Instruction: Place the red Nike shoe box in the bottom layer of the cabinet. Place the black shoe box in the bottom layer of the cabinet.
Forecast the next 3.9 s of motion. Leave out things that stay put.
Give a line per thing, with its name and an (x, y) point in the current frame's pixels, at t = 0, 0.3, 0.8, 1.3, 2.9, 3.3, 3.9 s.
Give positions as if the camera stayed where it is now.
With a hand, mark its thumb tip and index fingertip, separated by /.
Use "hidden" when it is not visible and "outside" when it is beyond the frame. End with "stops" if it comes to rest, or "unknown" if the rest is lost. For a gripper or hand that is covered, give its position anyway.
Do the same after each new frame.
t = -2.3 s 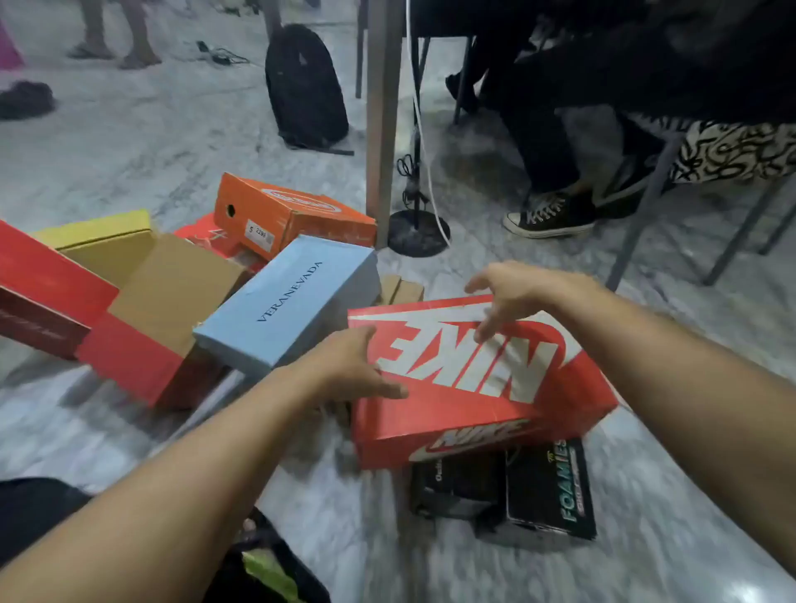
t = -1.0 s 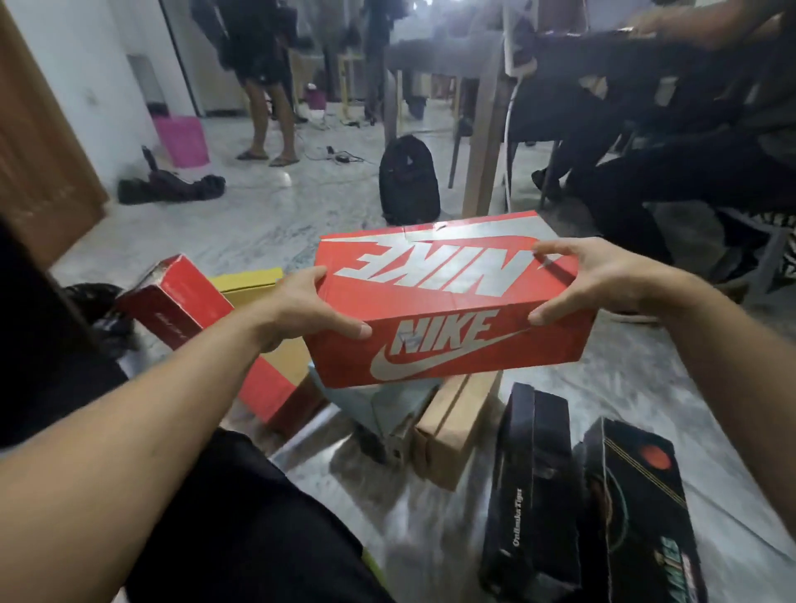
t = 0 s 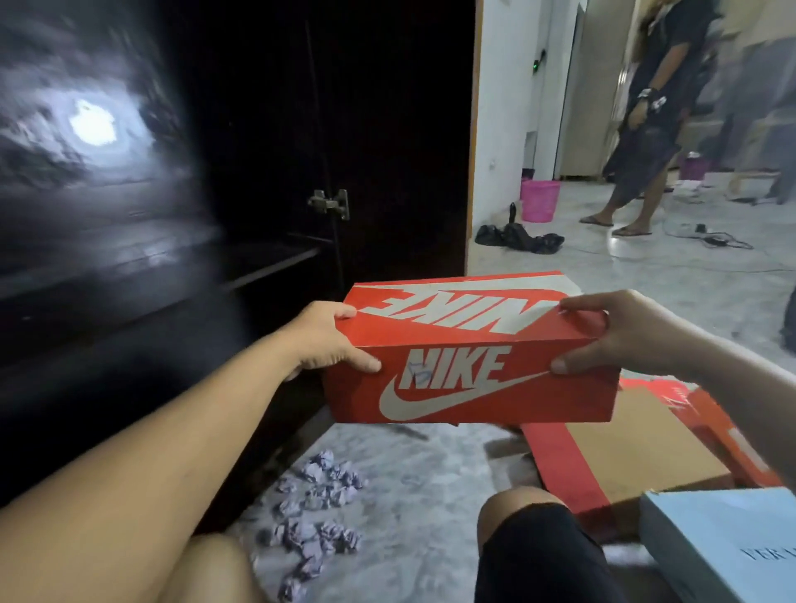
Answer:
red Nike shoe box: (470, 348) (374, 369) (307, 392) (274, 401) (258, 368) (258, 368) hidden
left hand: (380, 370)/(355, 312) (297, 404)/(277, 358) (257, 439)/(227, 402) (252, 447)/(212, 425) (279, 412)/(258, 402) (407, 384)/(385, 372) outside/(754, 498)
right hand: (548, 370)/(553, 306) (435, 378)/(438, 324) (359, 402)/(355, 361) (328, 396)/(320, 367) (322, 378)/(321, 368) (436, 364)/(436, 348) outside

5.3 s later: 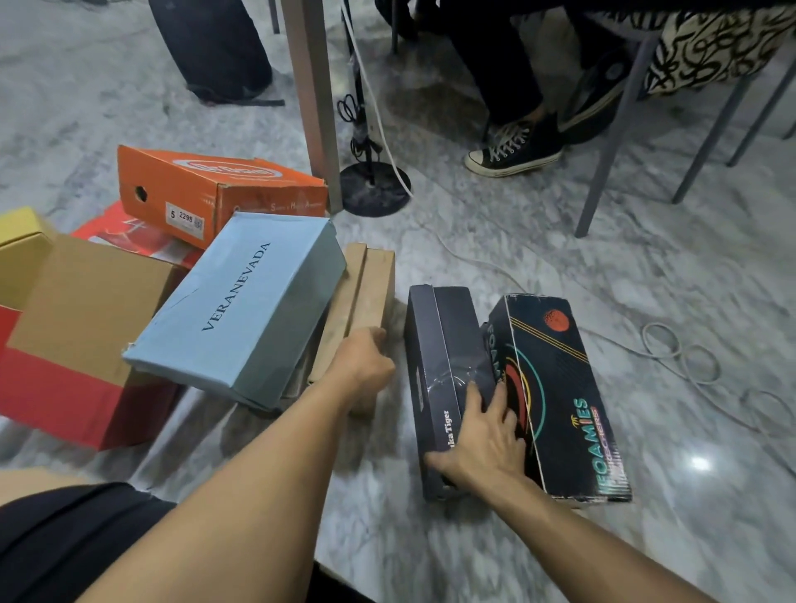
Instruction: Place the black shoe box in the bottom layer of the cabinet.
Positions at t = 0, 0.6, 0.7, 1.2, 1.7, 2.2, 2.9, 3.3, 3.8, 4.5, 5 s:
black Onitsuka Tiger shoe box: (448, 379) (473, 356) (498, 344) (535, 311) (507, 259) (105, 89) hidden hidden hidden hidden hidden
left hand: (383, 366)/(380, 333) (379, 294)/(373, 253) (396, 299)/(389, 259) (418, 282)/(416, 249) (379, 240)/(350, 189) (6, 207)/outside unknown
right hand: (423, 456)/(472, 381) (505, 396)/(513, 299) (556, 389)/(533, 287) (587, 356)/(642, 285) (608, 225)/(691, 225) (340, 88)/outside unknown

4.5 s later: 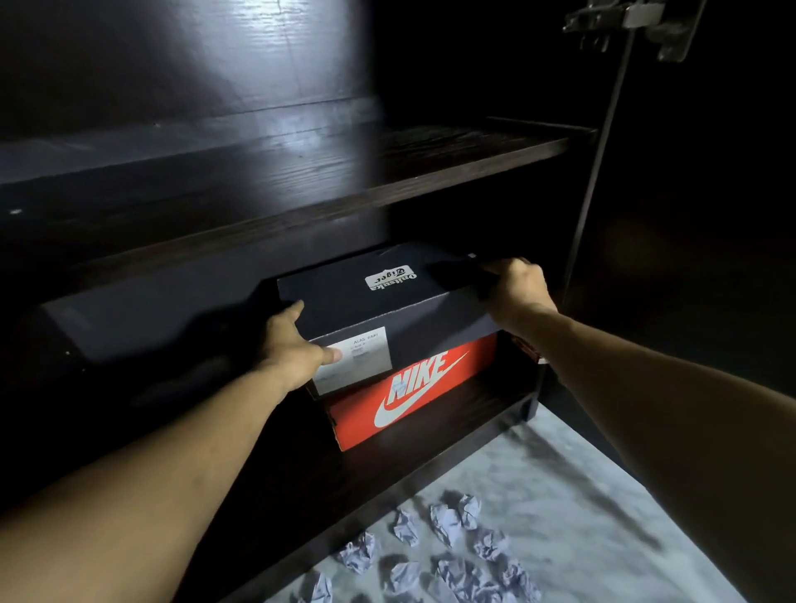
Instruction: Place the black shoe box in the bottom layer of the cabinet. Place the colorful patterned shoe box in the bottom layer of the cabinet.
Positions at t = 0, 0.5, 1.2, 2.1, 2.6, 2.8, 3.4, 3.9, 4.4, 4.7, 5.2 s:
black Onitsuka Tiger shoe box: (388, 313) (382, 320) (398, 343) stops
left hand: (343, 354)/(299, 300) (348, 356)/(307, 311) (510, 386)/(470, 345) unknown
right hand: (488, 288)/(474, 265) (468, 300)/(458, 271) (600, 347)/(596, 329) unknown

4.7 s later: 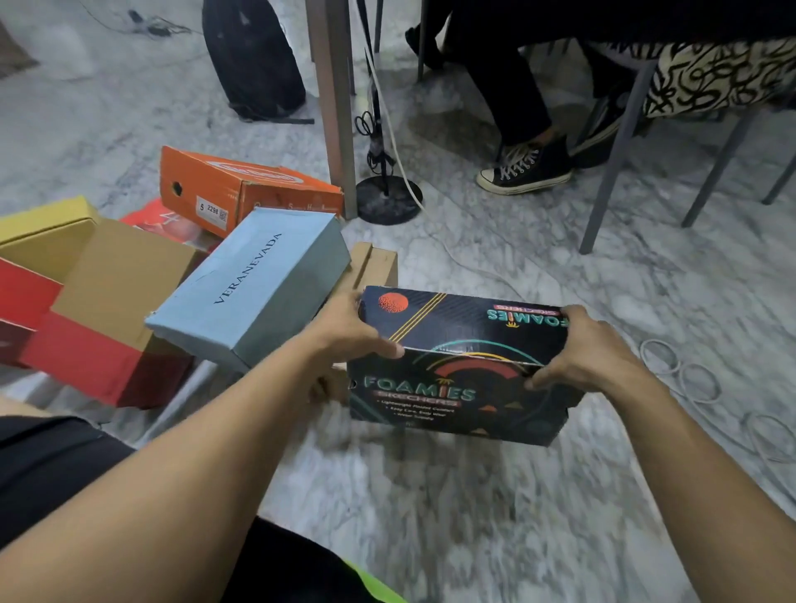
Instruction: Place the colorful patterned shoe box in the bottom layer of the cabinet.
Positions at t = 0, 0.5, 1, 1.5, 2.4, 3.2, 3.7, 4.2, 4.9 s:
colorful patterned Foamies shoe box: (463, 364) (363, 183) outside hidden hidden hidden hidden hidden hidden
left hand: (404, 355)/(385, 315) (262, 205)/(236, 153) outside unknown
right hand: (518, 394)/(555, 320) (467, 177)/(556, 84) (103, 38)/outside outside unknown

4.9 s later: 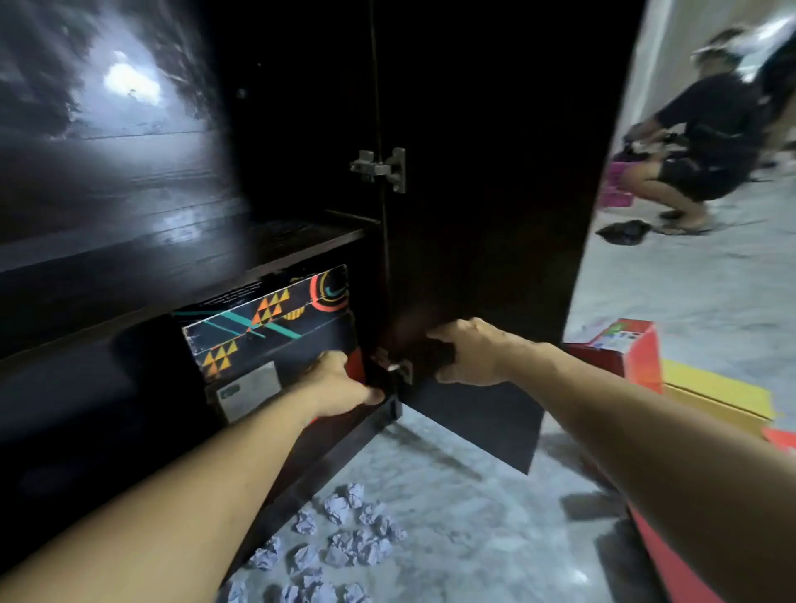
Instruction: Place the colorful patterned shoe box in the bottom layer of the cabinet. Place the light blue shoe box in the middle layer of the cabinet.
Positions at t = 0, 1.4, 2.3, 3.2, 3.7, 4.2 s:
light blue Veranevada shoe box: hidden outside outside (331, 242) (289, 217) (260, 205)
left hand: (385, 392)/(351, 366) outside outside (234, 249)/(207, 184) (212, 208)/(174, 167) (283, 197)/(232, 170)
right hand: (436, 375)/(427, 331) outside outside (430, 259)/(445, 194) (323, 225)/(350, 172) (337, 184)/(320, 154)

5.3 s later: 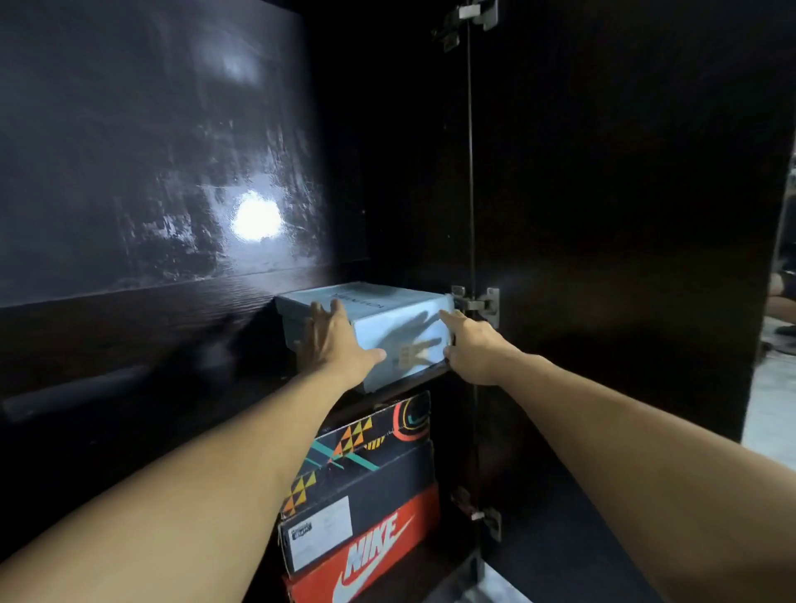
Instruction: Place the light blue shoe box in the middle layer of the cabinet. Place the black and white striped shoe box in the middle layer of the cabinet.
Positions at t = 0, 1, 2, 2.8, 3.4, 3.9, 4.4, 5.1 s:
light blue Veranevada shoe box: (369, 332) hidden hidden hidden (368, 356) stops
black and white striped Skechers shoe box: hidden hidden hidden hidden hidden hidden (505, 293) (376, 271)

